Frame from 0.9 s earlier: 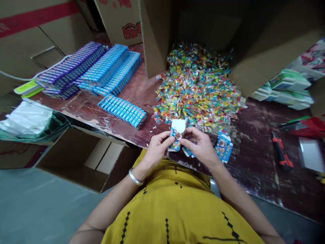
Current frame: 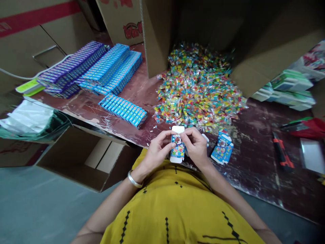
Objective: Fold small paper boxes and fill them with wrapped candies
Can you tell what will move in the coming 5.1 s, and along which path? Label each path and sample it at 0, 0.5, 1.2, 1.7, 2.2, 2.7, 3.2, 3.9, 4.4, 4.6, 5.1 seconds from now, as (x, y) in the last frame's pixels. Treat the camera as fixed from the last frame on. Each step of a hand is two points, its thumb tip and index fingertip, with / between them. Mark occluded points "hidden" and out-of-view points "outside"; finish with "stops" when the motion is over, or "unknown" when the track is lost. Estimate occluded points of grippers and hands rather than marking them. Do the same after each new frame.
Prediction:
small blue printed paper box: (177, 146) (174, 147) (171, 149) (154, 140) (156, 134) (168, 136) (170, 138) (168, 144) (168, 147) (165, 143) (147, 120)
clear packet of colorful candies: hidden hidden hidden (159, 113) (171, 124) hidden hidden hidden hidden hidden hidden
left hand: (178, 145)/(177, 135) (175, 142)/(169, 133) (172, 145)/(173, 135) (149, 141)/(144, 133) (152, 140)/(150, 134) (169, 143)/(167, 136) (172, 144)/(167, 127) (171, 143)/(162, 134) (169, 143)/(168, 134) (165, 138)/(161, 130) (147, 123)/(143, 122)
right hand: (183, 134)/(182, 139) (178, 135)/(181, 134) (179, 138)/(178, 143) (159, 122)/(156, 117) (178, 121)/(175, 123) (172, 126)/(169, 125) (176, 135)/(176, 125) (170, 137)/(174, 135) (172, 138)/(172, 139) (167, 156)/(165, 129) (179, 135)/(182, 118)

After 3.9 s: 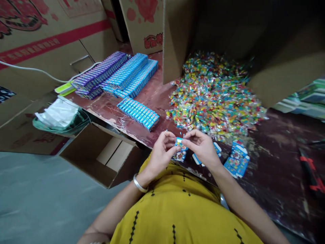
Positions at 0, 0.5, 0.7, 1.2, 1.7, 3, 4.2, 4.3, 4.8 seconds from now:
small blue printed paper box: (180, 149) (179, 152) (176, 147) (159, 123) (157, 124) stops
small blue printed paper box: (198, 158) (198, 158) (198, 158) (198, 158) (210, 154) (195, 154) (192, 156) (192, 157) (190, 153)
left hand: (182, 148)/(174, 138) (180, 148)/(179, 139) (177, 143)/(173, 134) (159, 126)/(156, 125) (206, 162)/(197, 148) (198, 152)/(197, 156) (192, 153)/(190, 144) (191, 151)/(186, 140) (189, 152)/(185, 141)
right hand: (182, 142)/(186, 140) (184, 143)/(184, 145) (177, 161)/(178, 134) (190, 141)/(195, 124) (218, 146)/(219, 146) (203, 151)/(199, 149) (196, 144)/(196, 142) (196, 142)/(201, 139) (192, 141)/(196, 144)

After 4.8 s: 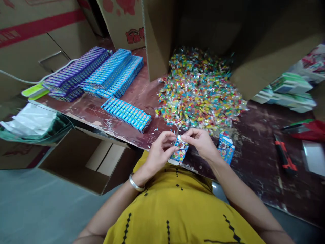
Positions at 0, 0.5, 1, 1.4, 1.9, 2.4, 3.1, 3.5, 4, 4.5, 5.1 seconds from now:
small blue printed paper box: (179, 150) (177, 151) (169, 140) (176, 139) (179, 141) (182, 147) (180, 146) (179, 149) (157, 127) (150, 124) (150, 124)
left hand: (179, 149)/(175, 138) (178, 146)/(176, 138) (168, 146)/(163, 137) (175, 147)/(172, 144) (181, 145)/(176, 133) (184, 147)/(176, 138) (180, 147)/(174, 137) (180, 149)/(178, 136) (160, 131)/(158, 127) (193, 146)/(187, 139) (217, 161)/(217, 152)
right hand: (181, 137)/(185, 140) (180, 146)/(179, 140) (197, 126)/(196, 126) (201, 125)/(201, 126) (186, 134)/(181, 129) (181, 137)/(181, 140) (179, 137)/(182, 139) (181, 136)/(183, 142) (188, 141)/(191, 124) (232, 141)/(228, 139) (225, 142)/(227, 137)

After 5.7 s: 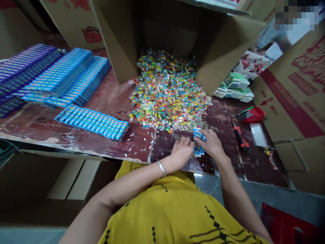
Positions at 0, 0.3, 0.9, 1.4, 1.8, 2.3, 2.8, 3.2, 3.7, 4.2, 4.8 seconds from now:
small blue printed paper box: (199, 141) (199, 141) (189, 140) (163, 142) (152, 142) (156, 144) (153, 159) (150, 156) (149, 156) (149, 156) (151, 143)
left hand: (194, 154)/(191, 146) (193, 154)/(191, 145) (193, 153)/(186, 132) (171, 147)/(172, 136) (157, 142)/(163, 144) (155, 147)/(150, 132) (156, 156)/(153, 146) (154, 151)/(145, 142) (153, 153)/(147, 142) (152, 149)/(147, 142) (151, 149)/(151, 141)
right hand: (196, 138)/(198, 132) (195, 136)/(199, 132) (195, 127)/(197, 131) (172, 145)/(168, 133) (167, 141)/(167, 134) (161, 139)/(164, 127) (158, 146)/(157, 148) (156, 143)/(158, 139) (154, 141)/(158, 142) (157, 146)/(155, 139) (177, 123)/(180, 116)

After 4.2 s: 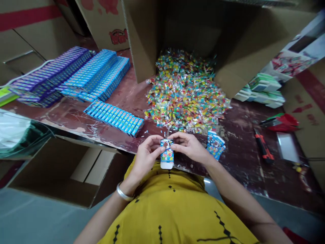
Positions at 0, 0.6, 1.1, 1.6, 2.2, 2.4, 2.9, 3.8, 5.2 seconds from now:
small blue printed paper box: (167, 154) (168, 142) (173, 141) (173, 141) (173, 147) (173, 148) (171, 148) (142, 126) (143, 129)
small blue printed paper box: (215, 145) (215, 145) (215, 145) (215, 145) (215, 145) (215, 145) (215, 145) (215, 145) (202, 138)
left hand: (167, 147)/(162, 140) (166, 148)/(165, 139) (173, 147)/(171, 144) (175, 147)/(167, 131) (175, 149)/(166, 137) (173, 149)/(165, 136) (171, 151)/(168, 133) (144, 129)/(138, 126) (203, 152)/(199, 137)
right hand: (172, 145)/(170, 138) (192, 124)/(195, 117) (205, 117)/(203, 115) (179, 133)/(174, 129) (177, 137)/(179, 132) (173, 137)/(177, 138) (172, 135)/(175, 139) (185, 140)/(187, 126) (211, 138)/(205, 130)

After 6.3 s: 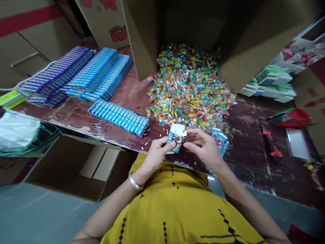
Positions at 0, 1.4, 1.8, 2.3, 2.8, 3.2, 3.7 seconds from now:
small blue printed paper box: (175, 139) (171, 151) (168, 156) (165, 154) (169, 146) (159, 136) (169, 139)
left hand: (178, 144)/(179, 144) (171, 147)/(166, 136) (172, 154)/(170, 138) (170, 151)/(170, 135) (167, 144)/(161, 139) (162, 142)/(157, 134) (169, 147)/(169, 141)
right hand: (184, 144)/(185, 135) (173, 141)/(175, 140) (172, 139)/(176, 139) (173, 138)/(174, 142) (179, 136)/(178, 129) (184, 133)/(185, 126) (189, 125)/(191, 121)

